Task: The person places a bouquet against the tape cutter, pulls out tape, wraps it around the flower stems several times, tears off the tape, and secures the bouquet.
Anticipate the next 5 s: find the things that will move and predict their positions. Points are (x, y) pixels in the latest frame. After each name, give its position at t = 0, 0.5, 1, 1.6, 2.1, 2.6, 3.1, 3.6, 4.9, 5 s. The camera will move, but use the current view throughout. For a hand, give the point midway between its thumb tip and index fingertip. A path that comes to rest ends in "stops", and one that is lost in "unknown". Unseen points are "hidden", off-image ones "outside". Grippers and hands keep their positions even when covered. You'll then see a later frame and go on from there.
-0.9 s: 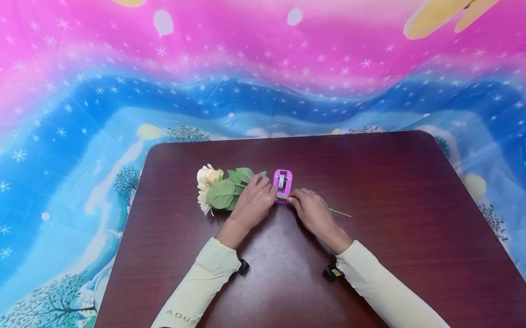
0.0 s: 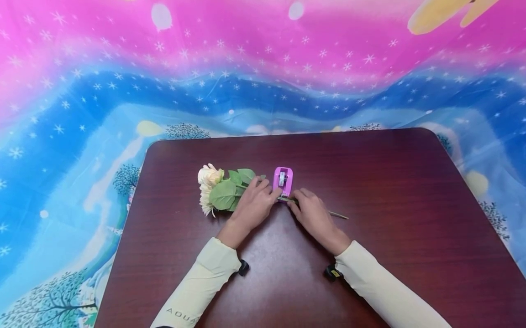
bouquet of cream and blue flowers: (233, 191) (233, 191) (234, 191) (234, 191) (234, 190) (235, 190) (234, 197) (229, 196) (255, 158) (254, 156)
left hand: (278, 194) (280, 194) (281, 194) (281, 194) (281, 193) (279, 195) (277, 199) (276, 198) (264, 180) (254, 180)
right hand: (292, 202) (285, 199) (285, 198) (285, 198) (285, 198) (284, 199) (285, 202) (283, 202) (275, 218) (273, 217)

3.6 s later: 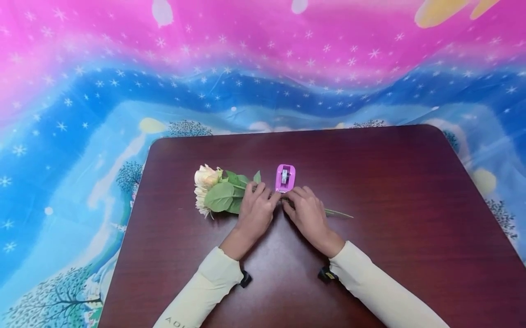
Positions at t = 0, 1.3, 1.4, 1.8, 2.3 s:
bouquet of cream and blue flowers: (231, 194) (257, 156) stops
left hand: (278, 196) (267, 178) (256, 178) (269, 193) (268, 194)
right hand: (286, 199) (278, 216) (275, 215) (264, 220) (263, 225)

